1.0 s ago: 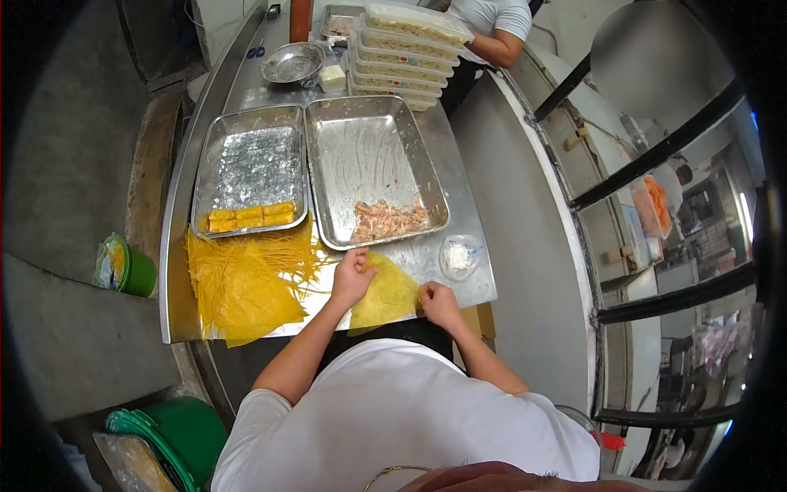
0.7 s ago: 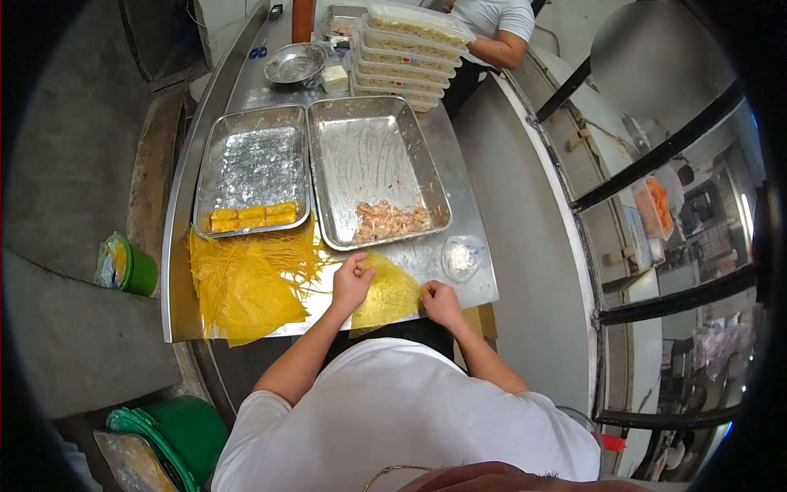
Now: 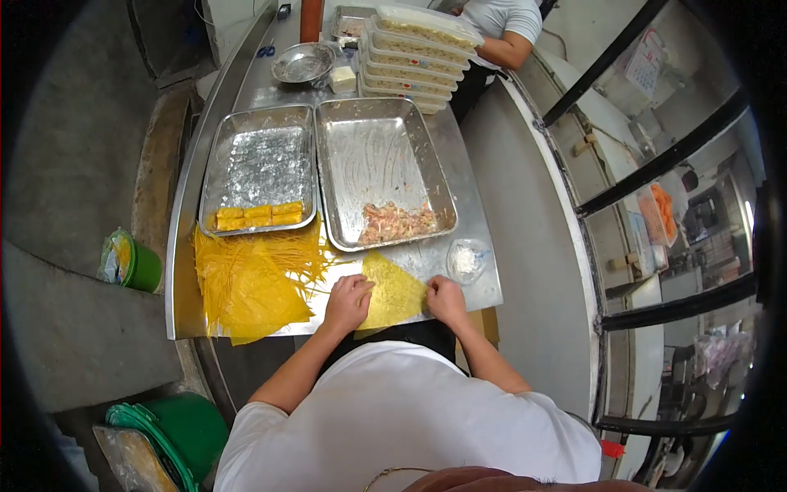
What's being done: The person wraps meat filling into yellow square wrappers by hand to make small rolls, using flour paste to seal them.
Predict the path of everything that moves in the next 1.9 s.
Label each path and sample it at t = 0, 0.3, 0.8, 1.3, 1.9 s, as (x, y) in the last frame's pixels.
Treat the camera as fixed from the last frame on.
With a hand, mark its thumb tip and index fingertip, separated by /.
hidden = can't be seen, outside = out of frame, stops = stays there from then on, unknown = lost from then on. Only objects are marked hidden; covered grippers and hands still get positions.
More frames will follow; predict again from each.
left hand: (368, 295)/(371, 284) (366, 299)/(369, 293) (366, 302)/(367, 298) (371, 312)/(367, 302) (373, 308)/(367, 294)
right hand: (431, 288)/(430, 288) (424, 287)/(423, 281) (409, 279)/(407, 271) (381, 206)/(377, 195) (380, 206)/(374, 204)

